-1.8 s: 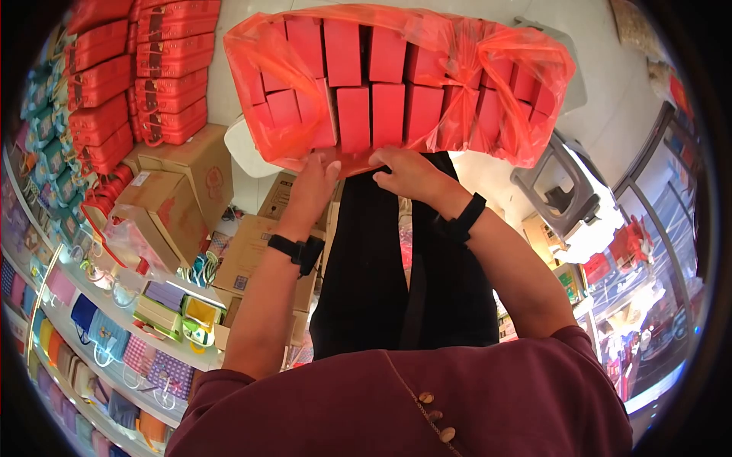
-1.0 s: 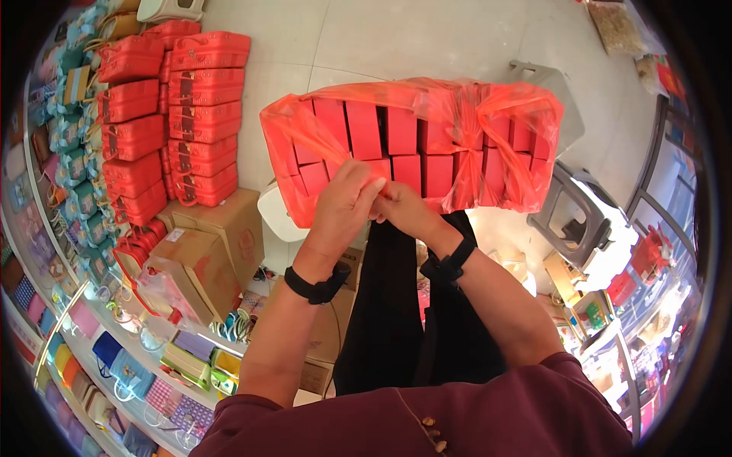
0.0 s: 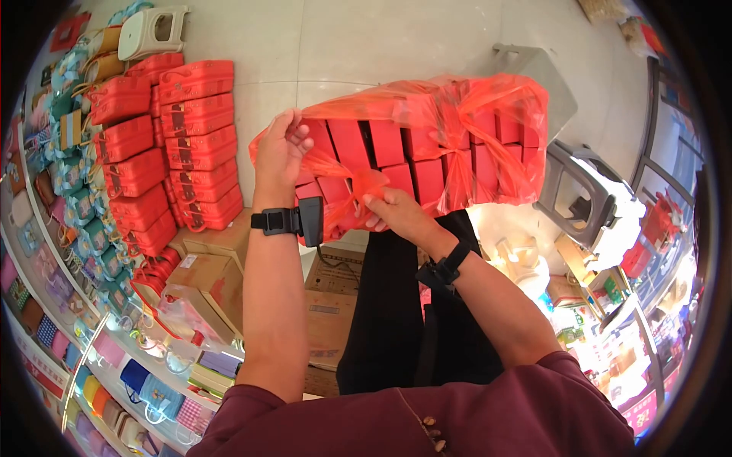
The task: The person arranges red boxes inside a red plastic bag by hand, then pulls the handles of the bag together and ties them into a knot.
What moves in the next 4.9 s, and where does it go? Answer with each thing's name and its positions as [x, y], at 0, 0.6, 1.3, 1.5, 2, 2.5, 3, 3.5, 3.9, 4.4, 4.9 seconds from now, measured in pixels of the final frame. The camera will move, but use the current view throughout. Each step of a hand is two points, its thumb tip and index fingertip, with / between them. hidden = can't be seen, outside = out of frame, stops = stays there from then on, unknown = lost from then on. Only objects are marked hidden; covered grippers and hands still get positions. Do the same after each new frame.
red plastic bag of red boxes: [403, 149] [406, 146] [408, 145] [408, 144] [400, 150] [389, 160] [383, 159] [376, 162] [372, 169] [378, 168] [379, 167]
left hand: [291, 113]/[296, 113] [328, 96]/[338, 103] [330, 91]/[330, 98] [348, 97]/[345, 108] [349, 149]/[328, 158] [346, 184]/[339, 192] [336, 185]/[339, 192] [275, 201]/[285, 208] [242, 210]/[247, 199] [351, 152]/[369, 168] [352, 171]/[341, 178]
right hand: [365, 197]/[365, 209] [365, 197]/[362, 209] [367, 197]/[365, 209] [367, 197]/[364, 209] [372, 188]/[375, 204] [376, 179]/[372, 190] [360, 171]/[363, 183] [361, 168]/[360, 179] [355, 173]/[353, 180] [357, 178]/[356, 186] [368, 164]/[372, 176]

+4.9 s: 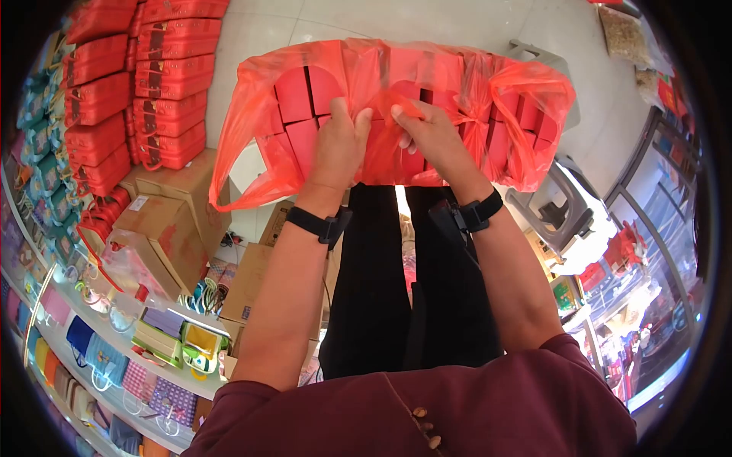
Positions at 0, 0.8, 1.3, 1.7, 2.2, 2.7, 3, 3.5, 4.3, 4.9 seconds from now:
red plastic bag of red boxes: [400, 114] [391, 112] [397, 113] [403, 115] [406, 113] [406, 113] [406, 112] [397, 107] [387, 111] [379, 111]
left hand: [366, 111]/[349, 117] [380, 123]/[364, 132] [357, 120]/[372, 140] [367, 124]/[367, 144] [370, 131]/[354, 141] [369, 144]/[353, 159] [371, 134]/[353, 145] [375, 125]/[360, 120] [339, 116]/[344, 124] [339, 128]/[328, 142]
right hand: [392, 107]/[391, 122] [352, 93]/[359, 96] [386, 111]/[384, 119] [380, 130]/[367, 141] [376, 122]/[390, 127] [393, 126]/[408, 131] [402, 116]/[415, 121] [377, 108]/[389, 108] [351, 116]/[350, 113] [356, 110]/[348, 119]

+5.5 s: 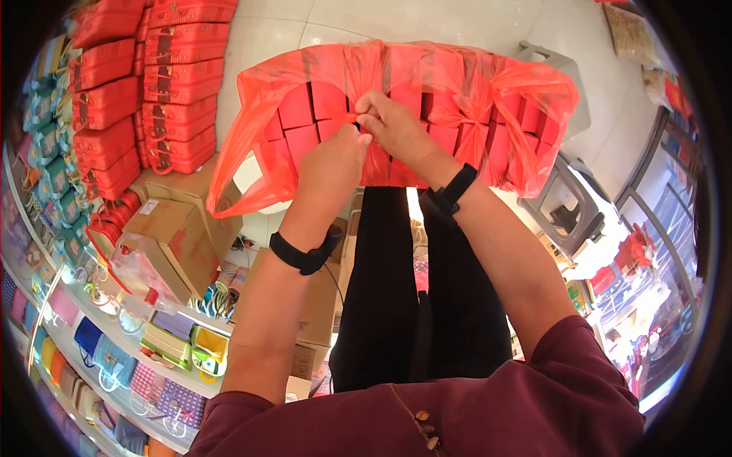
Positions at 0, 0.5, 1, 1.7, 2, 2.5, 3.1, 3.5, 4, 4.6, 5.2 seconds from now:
red plastic bag of red boxes: [400, 117] [403, 117] [399, 115] [415, 114] [414, 115] [403, 114] [418, 115] [410, 116] stops
left hand: [368, 136]/[348, 150] [358, 107]/[355, 106] [363, 122]/[361, 127] [361, 122]/[361, 133] [364, 126]/[359, 138] [364, 134]/[359, 132] [358, 125]/[361, 129] stops
right hand: [361, 119]/[358, 112] [369, 117]/[365, 122] [371, 116]/[375, 109] [362, 135]/[363, 127] [366, 134]/[367, 127] [369, 126]/[372, 123] [371, 132]/[376, 122] [376, 134]/[377, 125] [371, 132]/[374, 124] [378, 132]/[383, 123] [369, 131]/[377, 124]

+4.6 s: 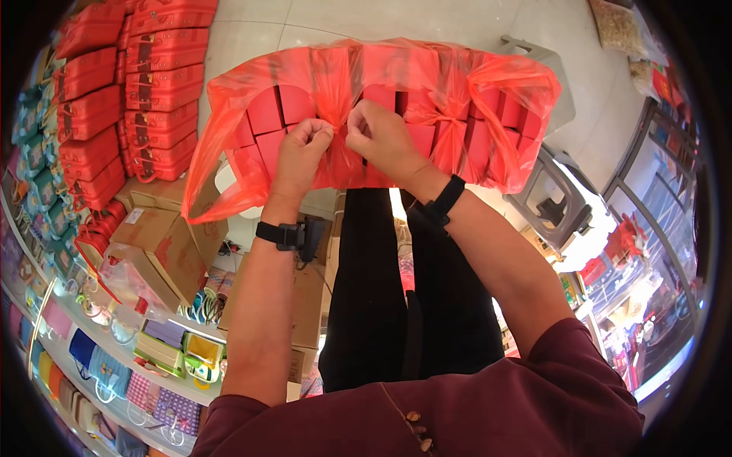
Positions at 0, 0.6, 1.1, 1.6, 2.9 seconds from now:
left hand: [330, 129]/[333, 132] [331, 126]/[335, 131] [332, 128]/[336, 131] [336, 126]/[337, 133] [213, 164]/[205, 166]
right hand: [350, 134]/[355, 125] [341, 134]/[348, 126] [340, 133]/[348, 125] [346, 138]/[351, 136] [476, 111]/[489, 96]

